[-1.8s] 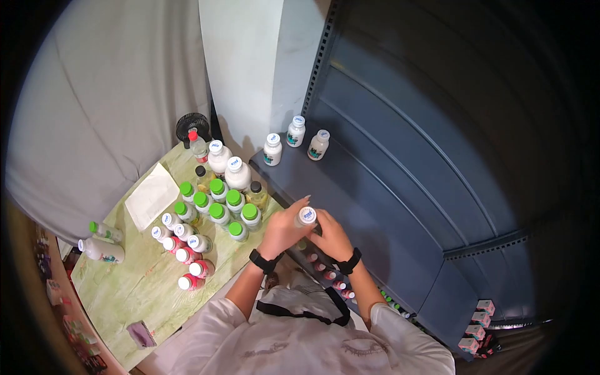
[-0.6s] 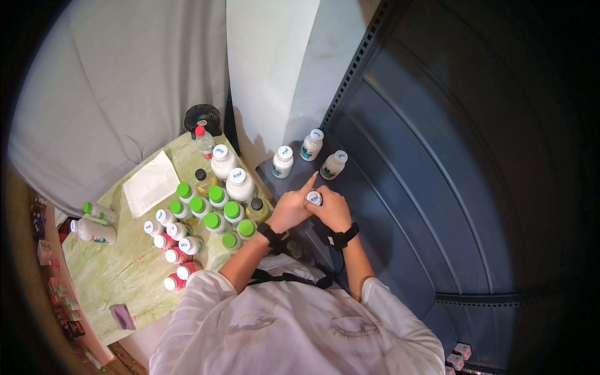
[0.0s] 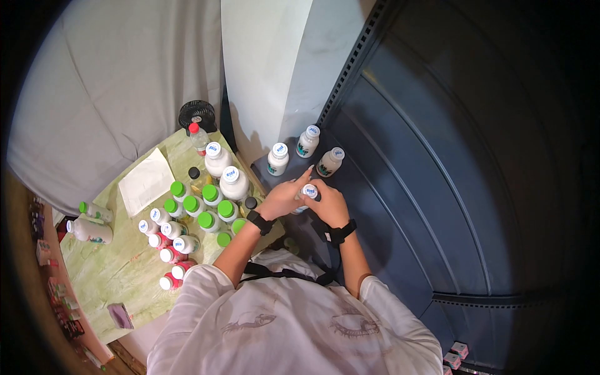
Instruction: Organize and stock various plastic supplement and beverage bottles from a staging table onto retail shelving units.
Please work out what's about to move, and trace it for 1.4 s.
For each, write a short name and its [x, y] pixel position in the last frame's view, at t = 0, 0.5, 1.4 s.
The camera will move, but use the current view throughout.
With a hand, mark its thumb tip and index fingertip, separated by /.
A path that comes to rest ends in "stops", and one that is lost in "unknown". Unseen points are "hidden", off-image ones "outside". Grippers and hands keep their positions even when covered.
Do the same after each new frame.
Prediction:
left hand: [306, 200]/[311, 165] [303, 209]/[294, 188] [302, 207]/[287, 187]

